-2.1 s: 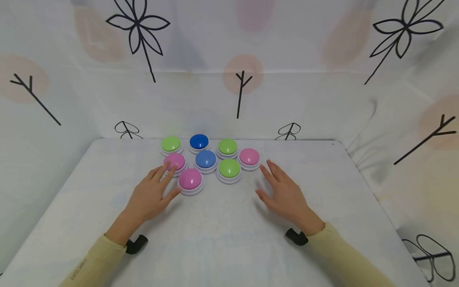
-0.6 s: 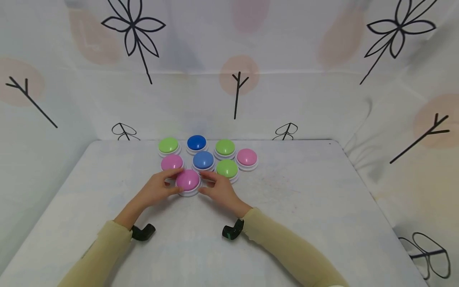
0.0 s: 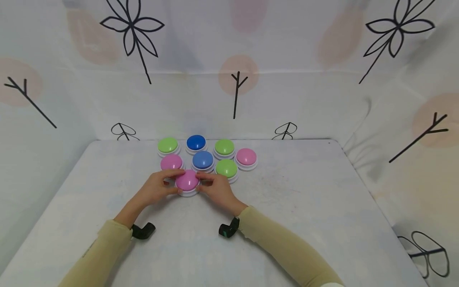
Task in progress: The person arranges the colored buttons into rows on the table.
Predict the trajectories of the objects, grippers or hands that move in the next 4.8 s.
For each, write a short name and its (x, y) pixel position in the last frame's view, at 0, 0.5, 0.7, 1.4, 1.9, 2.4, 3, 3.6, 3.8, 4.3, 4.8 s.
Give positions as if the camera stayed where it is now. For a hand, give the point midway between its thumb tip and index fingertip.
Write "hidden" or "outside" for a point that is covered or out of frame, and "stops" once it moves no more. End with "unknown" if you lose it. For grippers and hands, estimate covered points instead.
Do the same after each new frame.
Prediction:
deep pink button: (187, 183) (189, 185) (190, 186) (194, 192) (199, 195) (201, 196) (202, 200) stops
left hand: (189, 182) (191, 186) (191, 186) (197, 192) (202, 194) (204, 195) (211, 189) (235, 174) (238, 170) (231, 168) (231, 170)
right hand: (201, 182) (202, 185) (203, 187) (208, 190) (212, 194) (215, 196) (225, 188) (239, 172) stops

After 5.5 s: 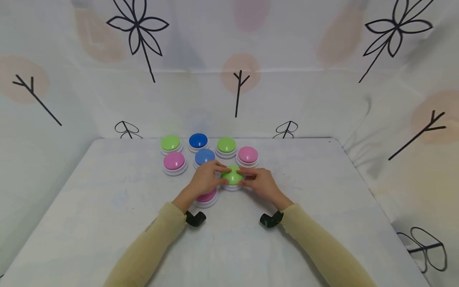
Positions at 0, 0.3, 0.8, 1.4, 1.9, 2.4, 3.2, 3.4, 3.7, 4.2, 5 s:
green button: (232, 177) (233, 180) (234, 185) (234, 192) stops
light pink button: (247, 156) (247, 156) (247, 156) (247, 156) (247, 156) (247, 156) (247, 156) (247, 156) (248, 156) (248, 157) (256, 169)
left hand: (236, 176) (236, 179) (236, 184) (237, 190) (238, 191) (239, 177) (248, 155) (248, 152) (250, 151) (249, 153) (255, 165)
right hand: (244, 179) (245, 182) (247, 186) (249, 191) (251, 192) (252, 188) (263, 158) (263, 155) (259, 155) (259, 157) (268, 169)

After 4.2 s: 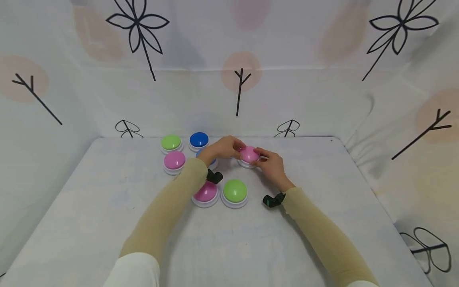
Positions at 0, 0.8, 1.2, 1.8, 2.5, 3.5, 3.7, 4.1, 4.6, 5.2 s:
light pink button: (249, 156) (257, 168) (260, 177) (260, 182) (262, 189) (265, 200) stops
left hand: (251, 152) (256, 165) (258, 171) (258, 176) (259, 181) (261, 187) (260, 185) (257, 177) (235, 163) (194, 150)
right hand: (260, 156) (269, 168) (272, 176) (273, 181) (275, 187) (278, 195) (279, 193) (274, 182) (255, 170) (227, 158)

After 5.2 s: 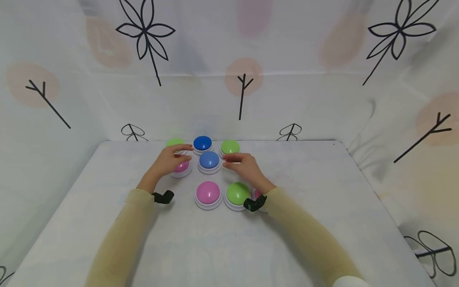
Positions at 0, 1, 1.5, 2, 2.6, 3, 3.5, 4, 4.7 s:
light blue button: (209, 162) (209, 161) (209, 162) (210, 164) (222, 163) (234, 166) (252, 168) (271, 170) (290, 184)
left hand: (198, 153) (211, 156) (212, 161) (214, 162) (226, 163) (238, 165) (257, 167) (277, 170) (297, 183)
right hand: (230, 161) (218, 158) (218, 161) (220, 162) (232, 162) (244, 164) (263, 167) (283, 170) (302, 184)

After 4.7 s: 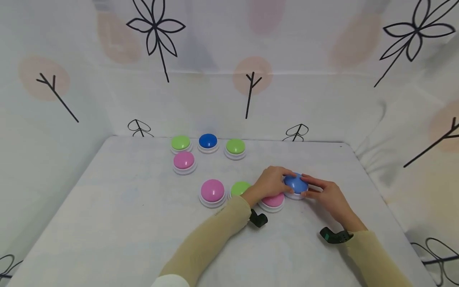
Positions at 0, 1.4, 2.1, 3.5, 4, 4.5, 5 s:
light blue button: (296, 186) (300, 199) (301, 200) (308, 198) stops
left hand: (303, 184) (304, 197) (304, 191) (237, 141) (241, 144) stops
right hand: (309, 186) (311, 195) (311, 191) (256, 145) (250, 142) (248, 147) (248, 149)

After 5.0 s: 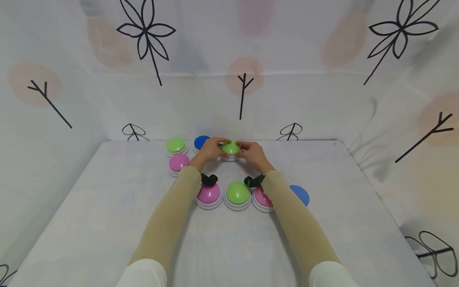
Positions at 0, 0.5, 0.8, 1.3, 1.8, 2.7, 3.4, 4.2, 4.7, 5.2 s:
green button: (230, 149) (229, 147) (231, 145) (235, 152) (233, 165) (227, 185) (222, 202) (216, 217) (212, 222) (209, 224)
left hand: (236, 148) (235, 144) (236, 143) (240, 151) (236, 165) (230, 184) (225, 199) (220, 214) (215, 221) (211, 221)
right hand: (243, 149) (241, 146) (242, 145) (246, 152) (244, 166) (240, 184) (235, 200) (230, 217) (226, 223) (222, 225)

